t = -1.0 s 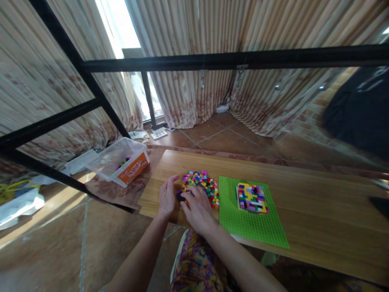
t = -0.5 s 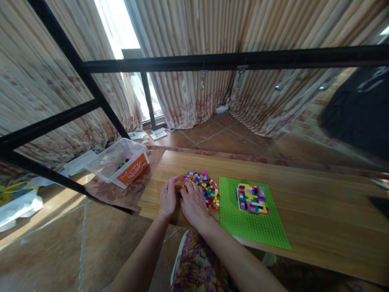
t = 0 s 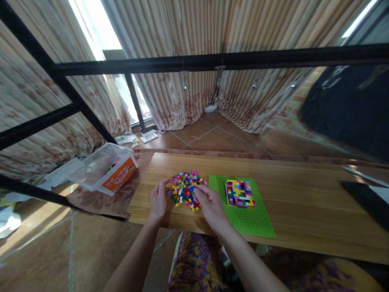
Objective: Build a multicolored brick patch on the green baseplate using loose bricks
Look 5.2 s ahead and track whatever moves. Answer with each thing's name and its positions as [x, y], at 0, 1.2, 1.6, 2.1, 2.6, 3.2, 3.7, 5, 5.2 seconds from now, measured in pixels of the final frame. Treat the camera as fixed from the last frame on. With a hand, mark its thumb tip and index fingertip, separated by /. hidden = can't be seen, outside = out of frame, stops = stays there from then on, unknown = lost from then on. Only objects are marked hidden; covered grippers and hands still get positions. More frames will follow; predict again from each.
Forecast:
small purple brick: [194, 189] [263, 187] [253, 181] [248, 182] [247, 183] [246, 183] hidden hidden hidden
right hand: [194, 189]/[189, 188] [263, 186]/[259, 186] [252, 184]/[251, 179] [246, 183]/[247, 180] [245, 184]/[245, 182] [247, 183]/[245, 183] [259, 184]/[257, 187] [199, 213]/[195, 215] [194, 213]/[193, 212]

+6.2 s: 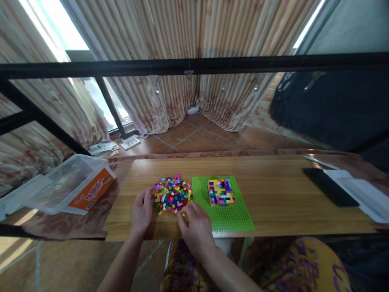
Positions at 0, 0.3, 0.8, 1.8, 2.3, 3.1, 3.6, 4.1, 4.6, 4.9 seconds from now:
small yellow brick: [180, 213] [226, 194] [231, 183] [231, 180] [228, 180] hidden hidden hidden hidden hidden
small yellow brick: [184, 215] [184, 215] [184, 215] [184, 215] [184, 215] [184, 215] [182, 216] [199, 206] [234, 188] [232, 185]
right hand: [182, 213]/[181, 217] [226, 195]/[225, 196] [233, 183]/[228, 181] [231, 178]/[228, 179] [228, 178]/[226, 182] [224, 189]/[221, 188] [185, 219]/[181, 221] [202, 209]/[197, 208] [235, 189]/[233, 187] [233, 185]/[232, 181]

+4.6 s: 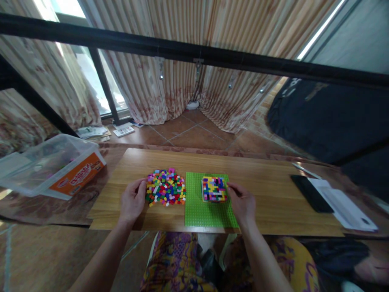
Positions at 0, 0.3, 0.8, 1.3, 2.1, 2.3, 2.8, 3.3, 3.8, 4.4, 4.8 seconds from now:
small red brick: hidden hidden hidden hidden hidden hidden hidden [182, 202] [204, 196] [225, 185] [225, 184]
right hand: [228, 187]/[226, 185] [227, 183]/[226, 179] [227, 183]/[225, 180] [226, 180]/[224, 180] [226, 179]/[223, 181] [236, 180]/[231, 181] [189, 206]/[183, 206] [185, 204]/[180, 205] [207, 197]/[203, 197] [226, 185]/[223, 185] [226, 184]/[223, 184]

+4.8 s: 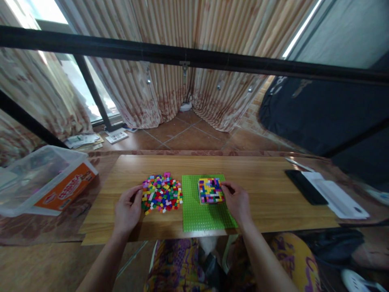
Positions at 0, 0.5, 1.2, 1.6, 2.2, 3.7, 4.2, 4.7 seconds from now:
green baseplate with brick patch: [208, 201] [208, 201] [208, 201] [209, 202] [217, 200] [206, 203] stops
right hand: [222, 185]/[220, 185] [224, 183]/[222, 183] [221, 182]/[219, 184] [202, 197]/[221, 180] [216, 200]/[221, 177] [209, 202]/[198, 181] unknown

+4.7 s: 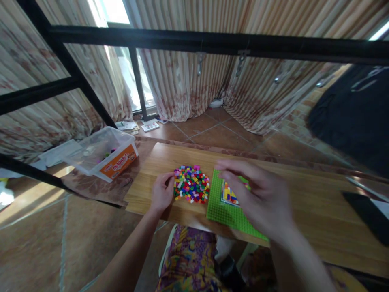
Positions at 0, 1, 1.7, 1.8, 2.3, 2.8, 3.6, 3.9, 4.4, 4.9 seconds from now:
stack of magenta bricks: [196, 169] [202, 165] [218, 216] [224, 217] [258, 218] [260, 223] [208, 233] [202, 239] [208, 224] [209, 207]
single magenta brick: hidden hidden hidden hidden hidden [270, 217] [277, 232] [276, 228] [254, 184] [237, 177]
left hand: [173, 178]/[176, 176] [173, 178]/[176, 175] [221, 225]/[222, 216] [228, 225]/[228, 218] [260, 219]/[260, 224] [262, 220]/[258, 224] [210, 231]/[208, 232] [203, 239]/[202, 236] [210, 222]/[209, 223] [208, 208]/[210, 211]

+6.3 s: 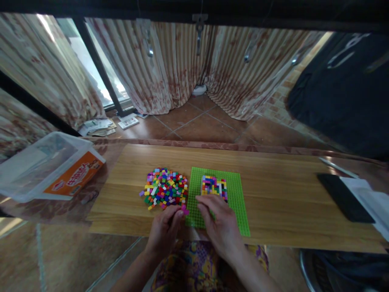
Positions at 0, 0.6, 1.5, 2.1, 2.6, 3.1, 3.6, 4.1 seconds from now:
single magenta brick: hidden hidden [221, 177] [215, 179] stops
right hand: [202, 203]/[195, 198] [187, 215]/[180, 213] [223, 178]/[220, 177] [217, 177]/[213, 181] [216, 178]/[212, 182] [217, 178]/[213, 179] [204, 211]/[197, 207] [188, 216]/[184, 216]

